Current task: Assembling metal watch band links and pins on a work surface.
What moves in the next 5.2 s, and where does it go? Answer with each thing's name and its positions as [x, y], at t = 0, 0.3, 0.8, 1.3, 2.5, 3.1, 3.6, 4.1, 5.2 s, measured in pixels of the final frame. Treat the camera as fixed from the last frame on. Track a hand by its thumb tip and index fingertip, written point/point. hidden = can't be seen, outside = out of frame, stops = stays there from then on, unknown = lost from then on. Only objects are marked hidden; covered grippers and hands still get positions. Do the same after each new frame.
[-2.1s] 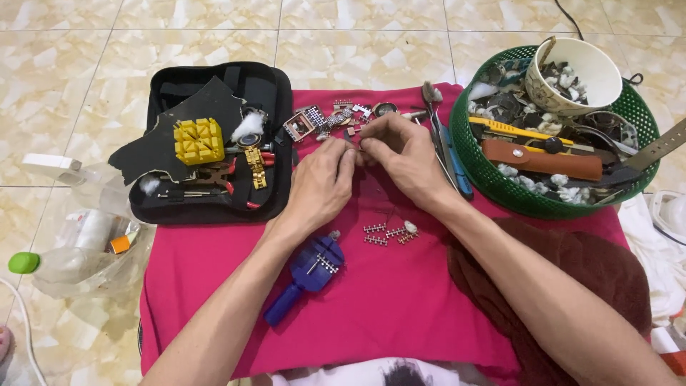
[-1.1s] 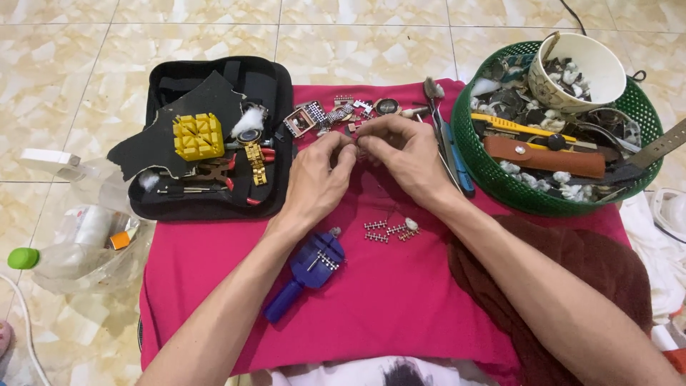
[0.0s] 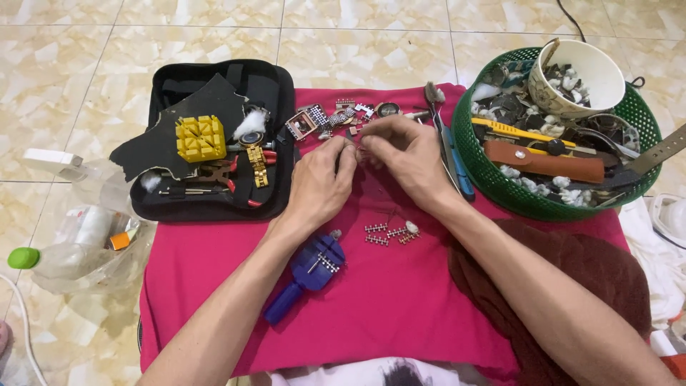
left hand: [349, 151]/[355, 163] [348, 151]/[352, 163] [350, 150]/[354, 165] [355, 149]/[359, 159] [350, 149]/[350, 134] [351, 148]/[363, 150] [355, 153]/[358, 159] stops
right hand: [368, 143]/[362, 131] [361, 148]/[356, 136] [364, 146]/[358, 135] [368, 141]/[367, 126] [361, 159]/[356, 138] [372, 145]/[370, 136] [378, 140]/[376, 126] [370, 146]/[371, 130] [365, 149]/[372, 137]

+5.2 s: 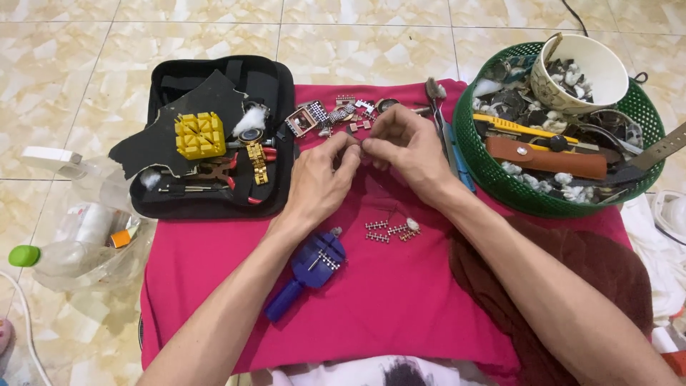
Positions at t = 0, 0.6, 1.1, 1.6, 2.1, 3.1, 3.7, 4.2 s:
right hand: [364, 145]/[371, 133] [372, 136]/[380, 120] [367, 142]/[375, 130] [364, 144]/[372, 133] [364, 143]/[373, 132] [371, 135]/[365, 125] stops

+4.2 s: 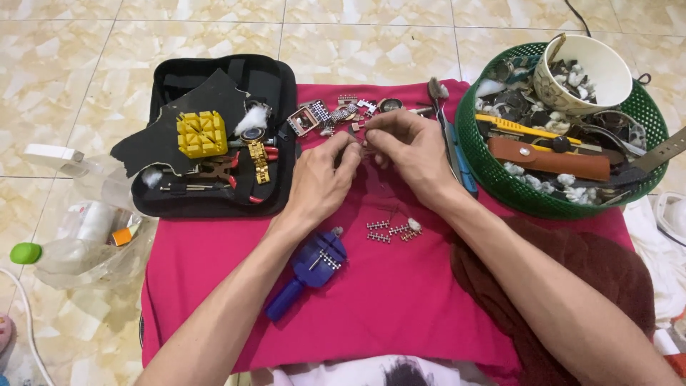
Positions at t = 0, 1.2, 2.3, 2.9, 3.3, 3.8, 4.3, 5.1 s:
right hand: [373, 136]/[367, 125] [368, 137]/[367, 121] [373, 136]/[387, 127] [382, 128]/[381, 115] [379, 132]/[375, 121] [367, 141]/[367, 129] [365, 144]/[382, 135] [368, 144]/[384, 135]

